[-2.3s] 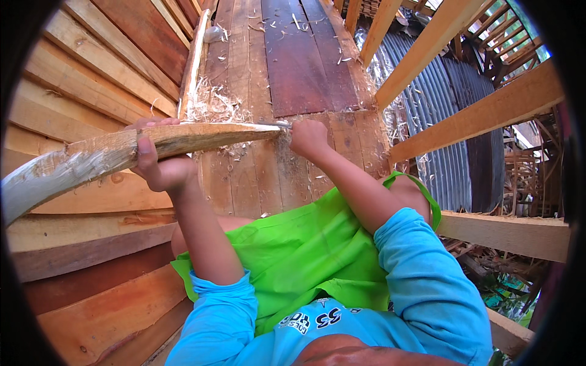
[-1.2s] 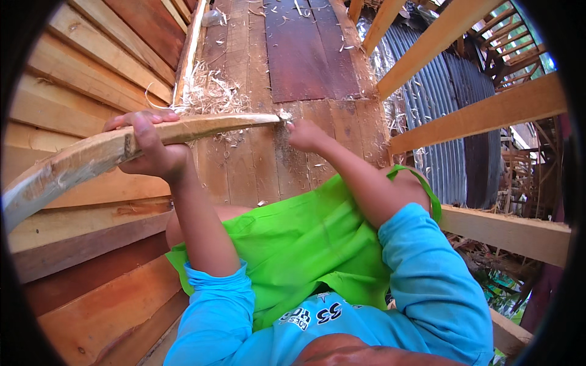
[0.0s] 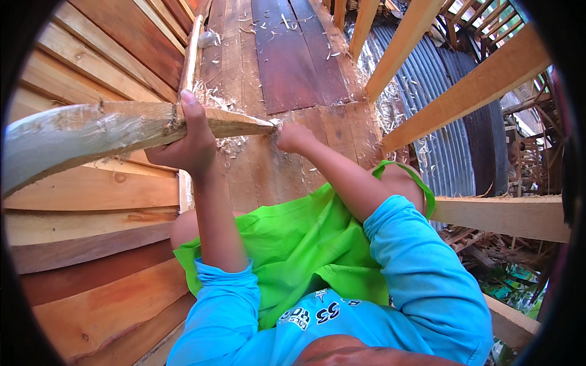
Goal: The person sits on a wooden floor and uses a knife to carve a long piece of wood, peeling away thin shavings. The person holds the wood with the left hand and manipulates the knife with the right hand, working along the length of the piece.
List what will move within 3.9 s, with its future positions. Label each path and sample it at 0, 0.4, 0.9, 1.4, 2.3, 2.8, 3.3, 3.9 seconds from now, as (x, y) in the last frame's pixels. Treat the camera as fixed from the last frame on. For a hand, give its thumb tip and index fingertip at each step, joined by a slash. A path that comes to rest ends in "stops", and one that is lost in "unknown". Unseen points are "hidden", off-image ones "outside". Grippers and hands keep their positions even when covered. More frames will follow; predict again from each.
long tapered piece of wood: (169, 123) (152, 133) (151, 128) (158, 128) (169, 116) (146, 136) (113, 174) (113, 171)
carving knife: hidden hidden hidden hidden hidden (282, 128) (279, 118) (274, 105)
left hand: (186, 94)/(175, 99) (162, 107)/(139, 113) (152, 104)/(135, 110) (167, 97)/(137, 105) (183, 88)/(161, 92) (161, 108)/(148, 115) (107, 151)/(97, 160) (114, 145)/(107, 155)
right hand: (281, 137)/(286, 135) (285, 140)/(293, 141) (289, 141)/(290, 140) (286, 142)/(286, 139) (275, 134)/(275, 132) (289, 131)/(292, 129) (287, 130)/(292, 128) (281, 109)/(279, 99)

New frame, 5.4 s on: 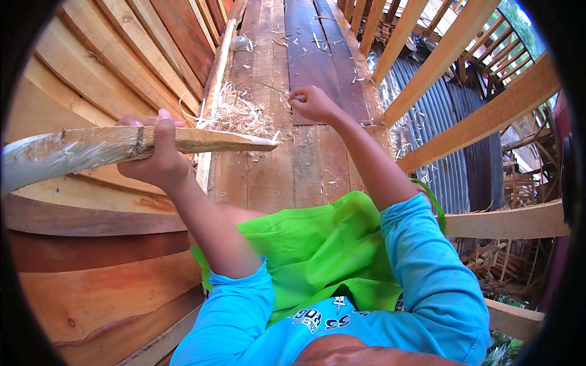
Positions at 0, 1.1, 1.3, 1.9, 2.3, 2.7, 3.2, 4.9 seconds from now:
long tapered piece of wood: (146, 141) (137, 144) (140, 141) (145, 138) (140, 142) (138, 145) (134, 147) (118, 170)
carving knife: (289, 94) (238, 73) (245, 68) (252, 51) (259, 68) (317, 164) hidden (300, 142)
pile of wood shavings: (234, 115) (234, 115) (234, 115) (234, 115) (234, 115) (234, 115) (234, 115) (219, 112)
left hand: (161, 112)/(140, 120) (152, 116)/(142, 130) (154, 113)/(147, 128) (159, 113)/(141, 116) (154, 116)/(137, 122) (155, 114)/(135, 119) (153, 118)/(130, 120) (126, 142)/(104, 146)
right hand: (292, 103)/(290, 101) (238, 79)/(232, 75) (244, 73)/(236, 72) (241, 70)/(247, 72) (270, 83)/(270, 80) (317, 142)/(318, 142) (275, 151)/(276, 150) (228, 114)/(245, 104)

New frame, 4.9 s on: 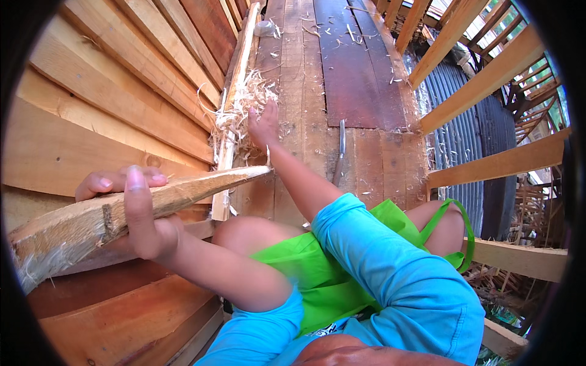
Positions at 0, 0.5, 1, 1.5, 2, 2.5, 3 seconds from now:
long tapered piece of wood: (124, 210) (120, 211) (116, 216) (107, 224) (113, 212) (113, 213) (109, 223)
pile of wood shavings: (244, 108) (253, 121) stops
left hand: (130, 171)/(99, 175) (127, 176)/(100, 175) (122, 182)/(97, 183) (109, 192)/(90, 190) (121, 177)/(100, 177) (122, 178)/(100, 177) (114, 184)/(95, 189)
right hand: (252, 109)/(271, 98) (279, 110)/(291, 101) (298, 130)/(313, 116) (309, 162)/(308, 161) (268, 99)/(273, 90) (285, 154)/(299, 109) (290, 194)/(273, 184)

